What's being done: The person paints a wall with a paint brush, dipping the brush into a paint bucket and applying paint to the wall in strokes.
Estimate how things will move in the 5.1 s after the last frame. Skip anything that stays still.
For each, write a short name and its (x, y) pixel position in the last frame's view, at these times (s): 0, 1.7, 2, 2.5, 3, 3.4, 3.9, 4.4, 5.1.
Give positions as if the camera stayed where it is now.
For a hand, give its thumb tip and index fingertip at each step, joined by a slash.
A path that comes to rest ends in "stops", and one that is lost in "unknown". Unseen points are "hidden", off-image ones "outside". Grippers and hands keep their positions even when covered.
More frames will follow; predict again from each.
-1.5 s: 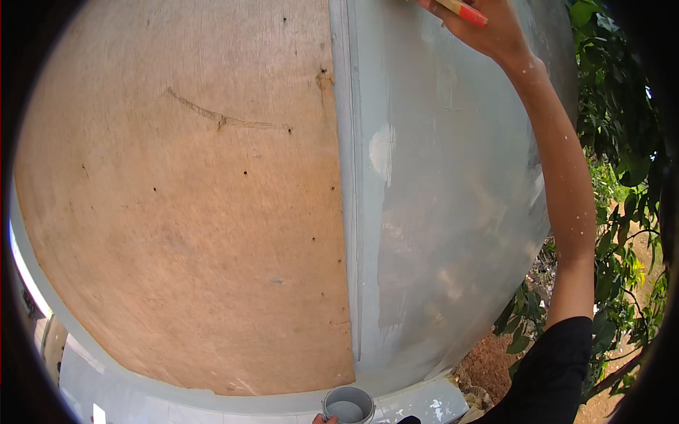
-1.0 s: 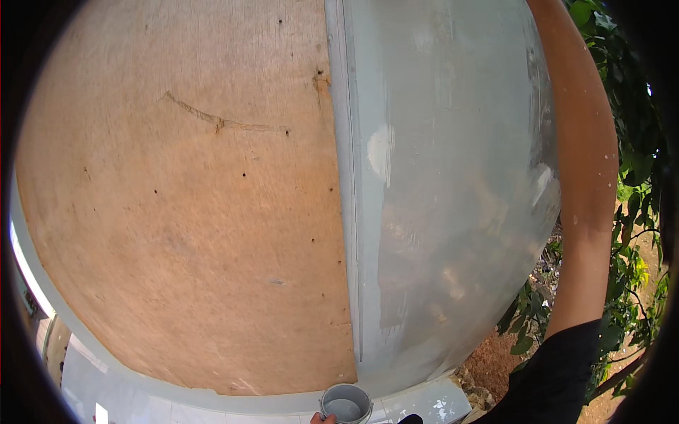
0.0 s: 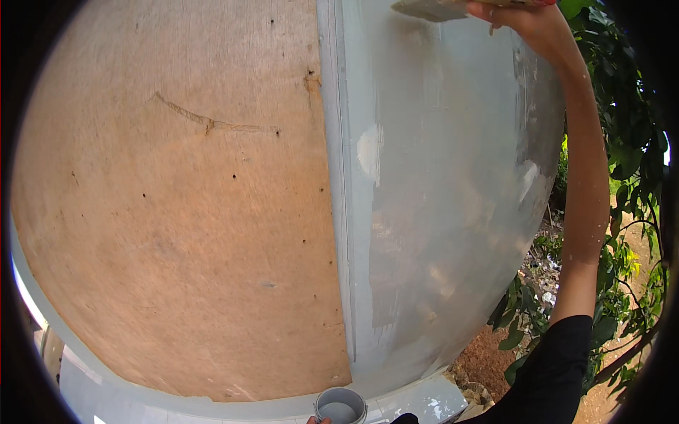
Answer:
paint brush with red-tipped wooden handle: (467, 7) (452, 147) (472, 156) (470, 29) (419, 309) (463, 98) (423, 246) (406, 348) (411, 312)
small grey paint bucket: (341, 408) (344, 406) (346, 408) (349, 412) (344, 412) (346, 419) (348, 417) (348, 420) outside
left hand: (327, 416)/(326, 418) (332, 416)/(331, 417) (333, 415)/(332, 417) (333, 419)/(332, 422) (331, 418)/(328, 422) outside outside outside outside
right hand: (473, 8)/(463, 0) (468, 152)/(462, 147) (477, 165)/(472, 155) (456, 26)/(457, 16) (433, 315)/(425, 312) (468, 102)/(463, 90) (425, 269)/(418, 262) (415, 362)/(407, 357) (421, 328)/(411, 325)

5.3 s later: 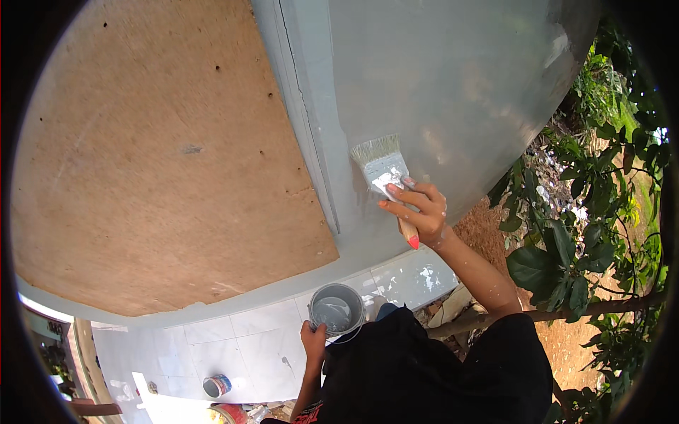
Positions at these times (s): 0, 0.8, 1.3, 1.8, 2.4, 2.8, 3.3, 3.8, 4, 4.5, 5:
paint brush with red-tipped wooden handle: (390, 184) (386, 208) (380, 226) (377, 241) (389, 197) (376, 254) (391, 195) (384, 231) (385, 251) (439, 154) (411, 230)
small grey paint bucket: (336, 311) (330, 314) (326, 318) (325, 321) (332, 318) (327, 321) (332, 320) (330, 322) (327, 324) (328, 315) (329, 319)
left hand: (323, 324)/(317, 331) (317, 329)/(313, 332) (313, 333)/(309, 337) (312, 337)/(308, 339) (319, 334)/(314, 338) (314, 337)/(310, 340) (318, 335)/(314, 339) (316, 338)/(312, 341) (313, 341)/(310, 343) (316, 331)/(312, 334) (317, 335)/(313, 337)
right hand: (399, 207)/(389, 203) (399, 221)/(385, 216) (383, 240)/(375, 238) (385, 253)/(376, 249) (394, 216)/(386, 216) (382, 265)/(375, 261) (402, 211)/(391, 205) (387, 247)/(380, 244) (391, 263)/(384, 259) (444, 177)/(438, 168) (416, 244)/(410, 240)

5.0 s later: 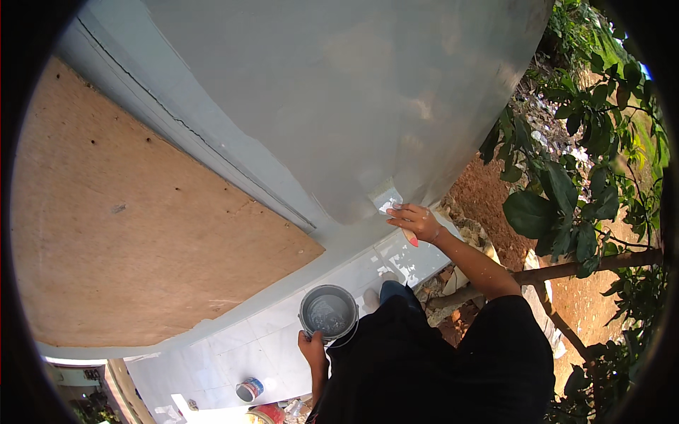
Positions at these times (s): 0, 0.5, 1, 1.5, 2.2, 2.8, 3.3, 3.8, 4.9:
paint brush with red-tipped wooden handle: (393, 208) (403, 149) (407, 143) (400, 222) (417, 249) (387, 217) (389, 220) (398, 236) (381, 219)
right hand: (401, 222)/(393, 220) (414, 154)/(402, 154) (415, 164)/(407, 161) (407, 230)/(399, 226) (423, 255)/(418, 251) (394, 222)/(394, 227) (396, 224)/(393, 230) (402, 241)/(400, 245) (389, 226)/(386, 229)

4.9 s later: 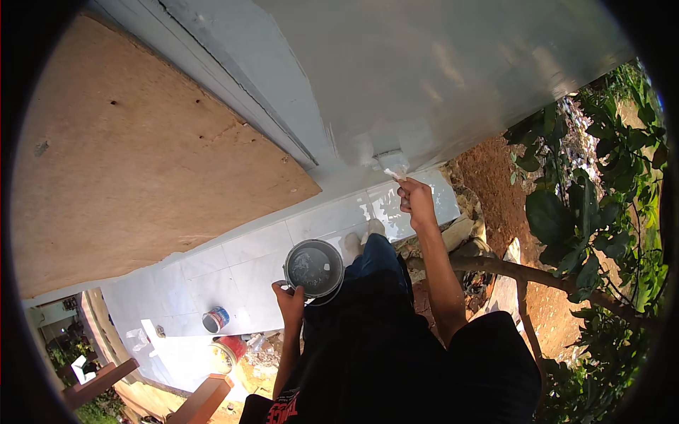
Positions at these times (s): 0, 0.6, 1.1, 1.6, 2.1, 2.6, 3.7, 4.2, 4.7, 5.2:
paint brush with red-tipped wooden handle: (395, 171) (383, 175) (395, 181) (332, 250) (328, 242) (326, 245) (336, 251) (342, 240) (362, 224) (383, 204)
small grey paint bucket: (314, 270) (320, 267) (329, 257) (327, 254) (320, 254) (319, 250) (332, 243) (332, 234) stops
left hand: (299, 288)/(288, 284) (307, 284)/(293, 279) (314, 273)/(300, 267) (318, 269)/(302, 259) (320, 267)/(300, 259) (319, 265)/(298, 258) (323, 256)/(304, 251) (318, 245)/(310, 236) (317, 257)/(300, 248) (316, 254)/(297, 245)
right hand: (401, 182)/(397, 183) (388, 179)/(384, 182) (411, 194)/(402, 198) (345, 255)/(352, 247) (338, 250)/(342, 240) (332, 245)/(337, 235) (346, 248)/(346, 243) (355, 245)/(351, 239) (373, 196)/(374, 211) (403, 195)/(403, 196)

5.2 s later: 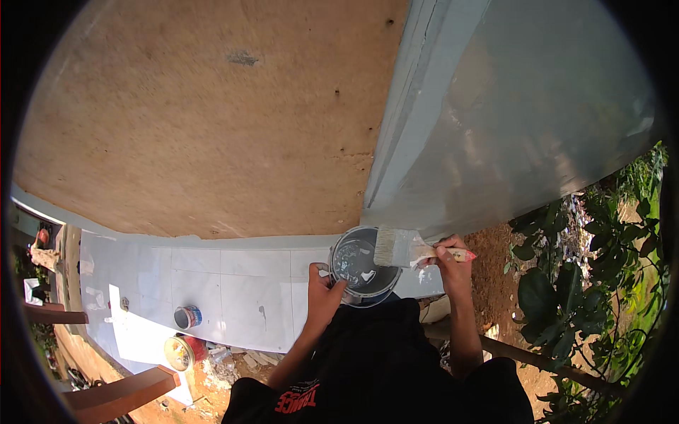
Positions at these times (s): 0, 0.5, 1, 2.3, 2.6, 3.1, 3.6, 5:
paint brush with red-tipped wooden handle: (420, 251) (476, 164) (457, 178) hidden hidden hidden hidden hidden
small grey paint bucket: (365, 264) (372, 255) (358, 259) (356, 266) (353, 263) (350, 256) (350, 243) (344, 247)
left hand: (345, 280)/(330, 269) (351, 273)/(337, 261) (341, 276)/(327, 267) (340, 280)/(324, 272) (338, 276)/(327, 269) (334, 270)/(322, 263) (335, 266)/(323, 259) (328, 267)/(317, 260)
right hand: (438, 247)/(436, 249) (488, 195)/(500, 186) (469, 200)/(469, 188) unknown

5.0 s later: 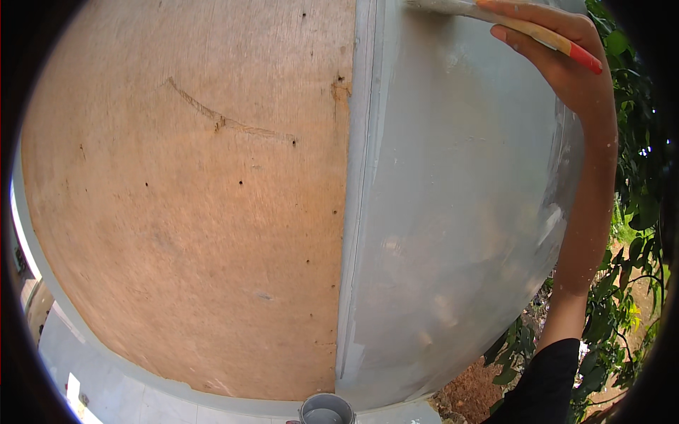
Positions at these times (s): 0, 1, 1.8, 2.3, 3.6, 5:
paint brush with red-tipped wooden handle: (490, 16) (492, 11) hidden hidden (390, 333) (362, 403)
small grey paint bucket: (326, 411) (329, 412) (328, 413) (321, 414) outside outside
left hand: outside/(301, 421) outside/(304, 421) outside outside/(297, 423) outside outside
right hand: (502, 21)/outside (478, 5)/outside outside outside (391, 352)/(387, 345) (363, 411)/(359, 405)

